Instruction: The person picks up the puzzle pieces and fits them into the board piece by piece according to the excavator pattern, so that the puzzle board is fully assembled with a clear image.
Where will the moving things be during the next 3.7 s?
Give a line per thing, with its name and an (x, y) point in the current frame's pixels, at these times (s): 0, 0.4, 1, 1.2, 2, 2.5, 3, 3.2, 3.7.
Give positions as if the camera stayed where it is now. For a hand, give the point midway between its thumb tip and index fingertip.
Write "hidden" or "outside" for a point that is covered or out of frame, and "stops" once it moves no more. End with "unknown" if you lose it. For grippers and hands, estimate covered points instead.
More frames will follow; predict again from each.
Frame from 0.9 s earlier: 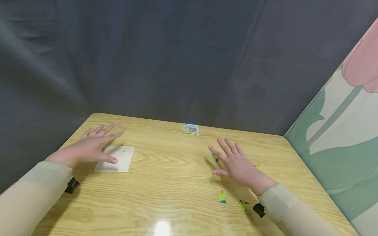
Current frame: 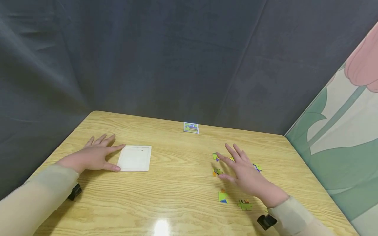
white square puzzle board: (135, 158) (168, 163) (180, 165) stops
green puzzle piece with blue triangle: (223, 197) (223, 197) (221, 196) (217, 196) (171, 168) stops
left hand: (127, 157) (160, 161) (173, 162) stops
right hand: (222, 166) (228, 188) (225, 196) (221, 193) (177, 163) (176, 165) stops

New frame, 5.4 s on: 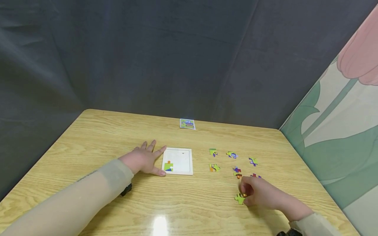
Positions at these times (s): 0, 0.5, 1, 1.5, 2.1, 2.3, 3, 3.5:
green puzzle piece with dark tab: (241, 198) (225, 188) (193, 170) (178, 166) stops
right hand: (248, 199) (231, 184) (199, 167) (184, 163) stops

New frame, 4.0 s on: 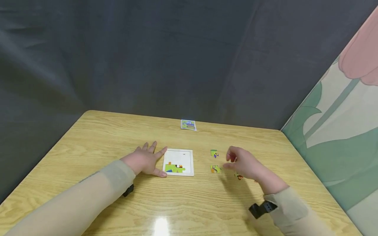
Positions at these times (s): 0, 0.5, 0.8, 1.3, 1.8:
green and orange corner puzzle piece: hidden (268, 201) (269, 201) (267, 201) (243, 191)

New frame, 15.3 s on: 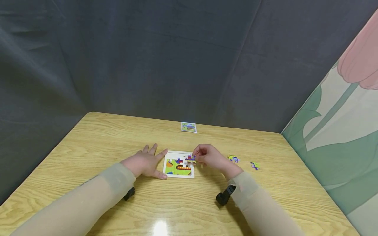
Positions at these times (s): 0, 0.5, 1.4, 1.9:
right hand: (199, 157) (194, 159) (192, 163) (217, 151)

